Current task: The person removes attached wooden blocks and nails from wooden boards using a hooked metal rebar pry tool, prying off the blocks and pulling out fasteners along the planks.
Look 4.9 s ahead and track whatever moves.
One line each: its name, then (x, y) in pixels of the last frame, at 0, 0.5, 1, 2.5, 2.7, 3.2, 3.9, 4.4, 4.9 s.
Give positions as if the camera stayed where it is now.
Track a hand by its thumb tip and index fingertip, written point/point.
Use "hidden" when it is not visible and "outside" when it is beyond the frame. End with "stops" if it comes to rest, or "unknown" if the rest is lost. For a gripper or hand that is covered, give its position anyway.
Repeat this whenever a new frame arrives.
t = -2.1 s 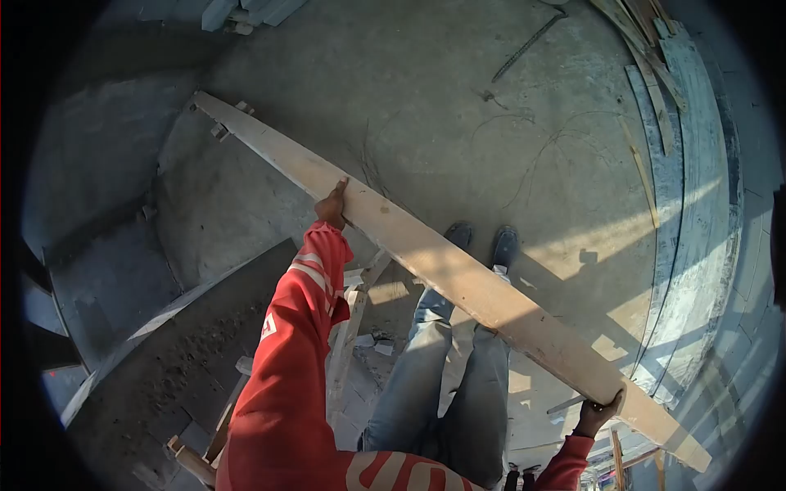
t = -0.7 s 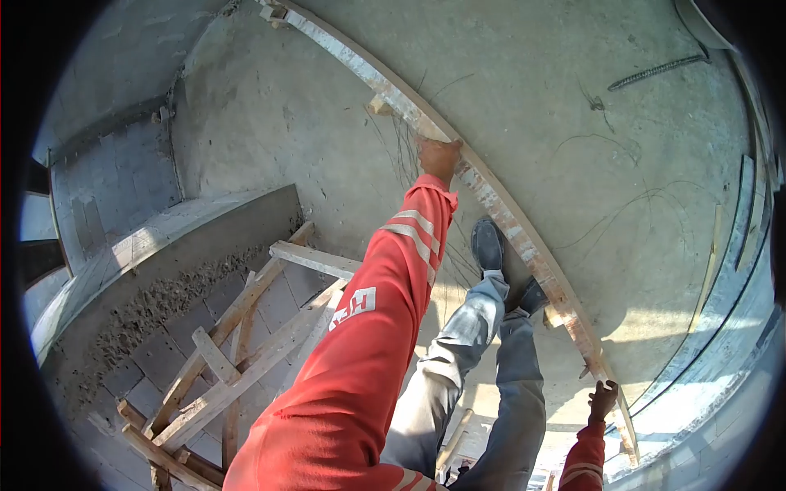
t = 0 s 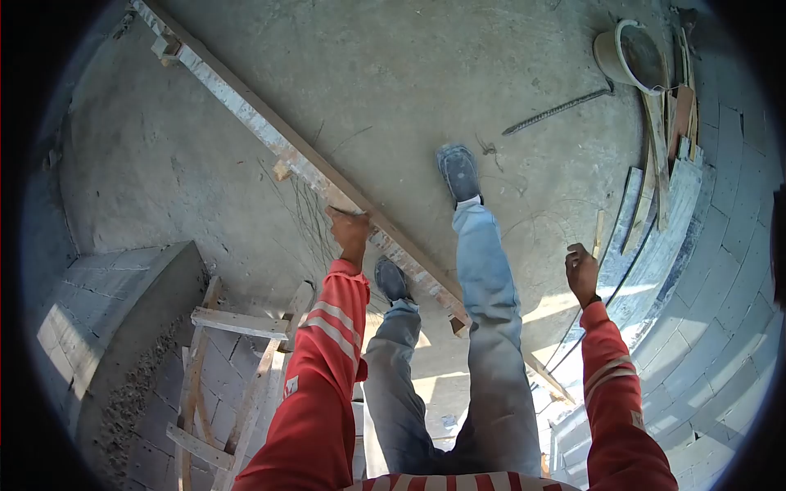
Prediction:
long wooden plank with attached blocks: (340, 194) (335, 184) (304, 158) (242, 99) stops
hooked metal rebar pry tool: (559, 109) (557, 106) (543, 95) (136, 26) (138, 26) (136, 29) (137, 29) (119, 59) (170, 102)
left hand: (369, 211)/(329, 205) (369, 208)/(335, 203) (332, 171)/(295, 189) (262, 117)/(241, 121) (263, 117)/(241, 121) (264, 117)/(243, 121) (267, 118)/(246, 122) stops
right hand: (570, 252)/(570, 248) (534, 118)/(534, 128) (581, 156)/(589, 169) unknown

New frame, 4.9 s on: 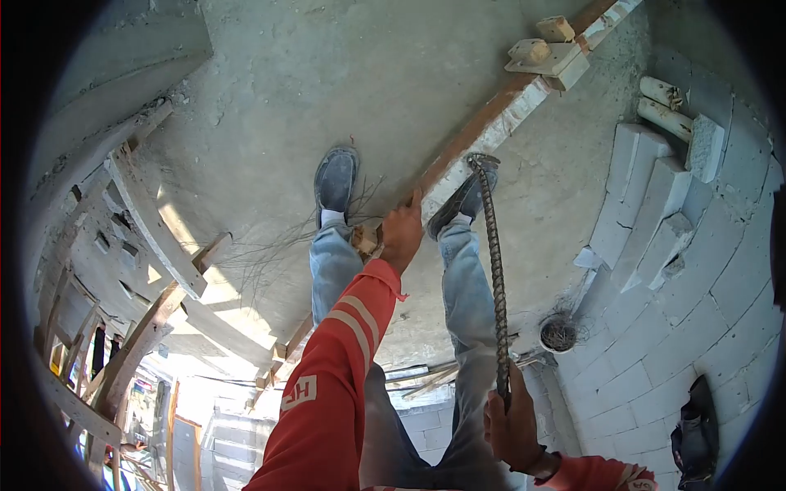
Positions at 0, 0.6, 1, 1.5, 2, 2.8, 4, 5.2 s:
long wooden plank with attached blocks: (440, 180) (436, 178) (437, 181) (442, 174) (440, 177) (415, 157) (430, 141) (494, 79)
hooked metal rebar pry tool: (497, 282) (614, 226) (630, 177) (609, 231) (553, 271) (538, 283) (539, 261) (675, 76)
left hand: (418, 224)/(414, 184) (421, 230)/(413, 186) (422, 230)/(414, 186) (417, 226)/(411, 185) (418, 225)/(410, 186) (410, 218)/(396, 182) (476, 191)/(455, 183) (581, 40)/(580, 40)
right hand: (500, 393)/(515, 360) (684, 271)/(662, 261) (716, 211)/(698, 210) (671, 303)/(660, 282) (576, 371)/(583, 340) (528, 355)/(540, 339) (548, 355)/(534, 355) unknown

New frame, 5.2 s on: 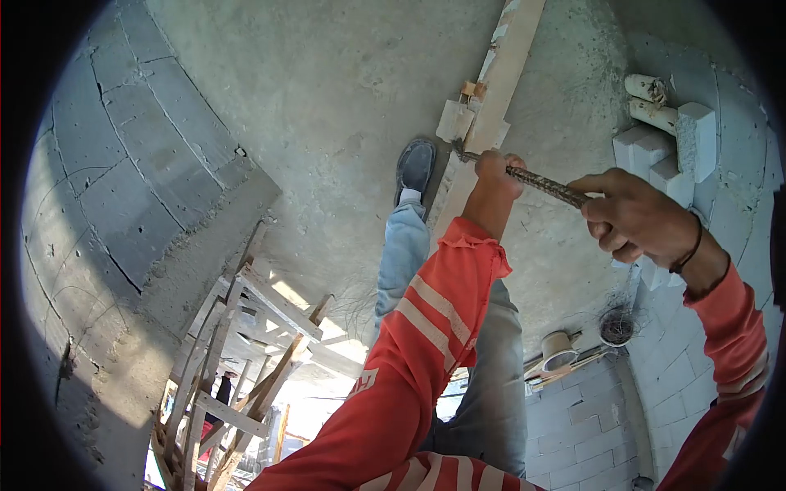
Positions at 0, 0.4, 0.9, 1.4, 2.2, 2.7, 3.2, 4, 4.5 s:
hooked metal rebar pry tool: (547, 185) (502, 242) (539, 205) (524, 233) (529, 263) (506, 263) (522, 239) (504, 230) (523, 270)
left hand: (497, 152)/(497, 153) (491, 194)/(492, 204) (498, 161)/(502, 168) (495, 177)/(503, 193) (510, 206)/(521, 223) (485, 216)/(500, 227) (490, 180)/(500, 195) (498, 201)/(502, 215) (488, 140)/(485, 152)
right hand: (590, 215)/(569, 204) (528, 322)/(537, 295) (598, 264)/(594, 233) (561, 319)/(565, 268) (542, 341)/(557, 307) (506, 350)/(523, 317) (556, 319)/(565, 275) (533, 287)/(536, 270) (548, 333)/(552, 337)

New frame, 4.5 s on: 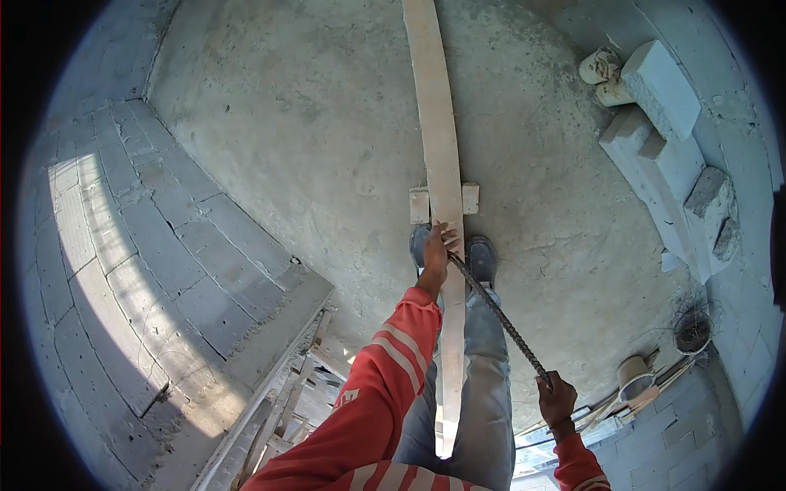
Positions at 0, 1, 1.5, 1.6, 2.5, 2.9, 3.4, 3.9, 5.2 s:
long wooden plank with attached blocks: (450, 243) (438, 216) (444, 226) (445, 226) (442, 216) (443, 232) stops
hooked metal rebar pry tool: (504, 319) (545, 184) (531, 137) (528, 129) (522, 154) (520, 129) (518, 217) (533, 166) (543, 190)
left hand: (436, 219)/(447, 226) (452, 206)/(436, 193) (437, 168)/(428, 131) (437, 167)/(428, 130) (459, 194)/(448, 189) (488, 146)/(506, 160) (499, 192)/(501, 195) (499, 166)/(511, 163) (509, 177)/(521, 178)
right hand: (539, 375)/(547, 378) (605, 202)/(616, 195) (581, 115)/(580, 102) (575, 105)/(573, 91) (580, 153)/(584, 140) (575, 105)/(575, 88) (557, 252)/(570, 256) (589, 162)/(601, 156) (600, 203)/(606, 198)

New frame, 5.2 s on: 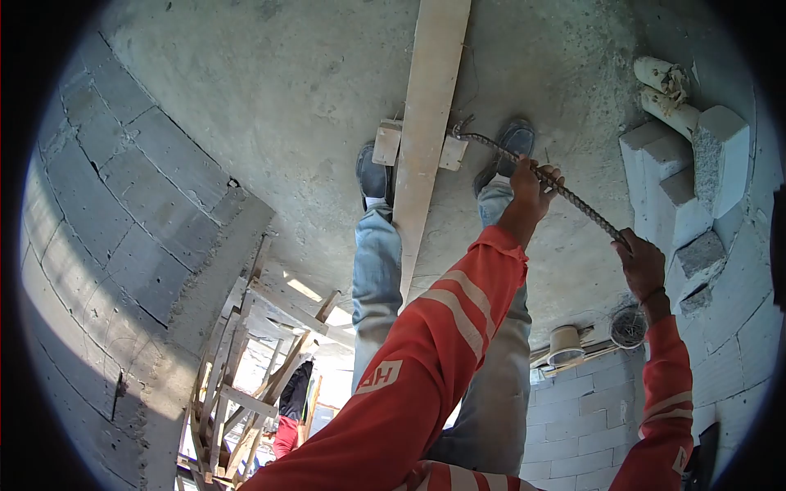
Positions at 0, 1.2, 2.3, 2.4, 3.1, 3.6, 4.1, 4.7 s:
hooked metal rebar pry tool: (559, 189) (530, 146) (547, 200) (544, 204) (546, 158) (550, 160) (562, 147) (492, 238)
left hand: (520, 151)/(536, 160) (524, 131)/(519, 130) (501, 145)/(505, 153) (498, 141)/(500, 150) (500, 122)/(504, 129) (507, 126)/(505, 125) (524, 123)/(524, 121) (477, 150)/(470, 161)
right hand: (616, 240)/(624, 236) (587, 171)/(588, 166) (610, 260)/(610, 275) (621, 255)/(598, 266) (638, 205)/(623, 187) (628, 224)/(612, 193) (648, 204)/(627, 179) (502, 335)/(511, 292)

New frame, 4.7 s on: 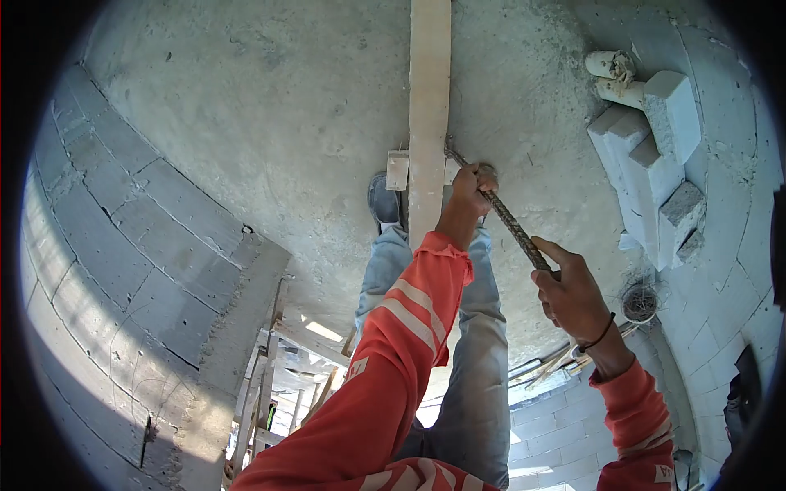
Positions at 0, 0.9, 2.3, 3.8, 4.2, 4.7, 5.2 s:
hooked metal rebar pry tool: (506, 217) (533, 215) (526, 280) (323, 139) (328, 137) (329, 143) (322, 185)
left hand: (477, 159)/(473, 168) (493, 162)/(494, 168) (508, 213)/(511, 229) (354, 136)/(329, 146) (357, 133)/(338, 140) (351, 140)/(328, 149) (368, 157)/(352, 170)
right hand: (537, 272)/(533, 244) (567, 275)/(560, 245) (546, 353)/(535, 349) unknown

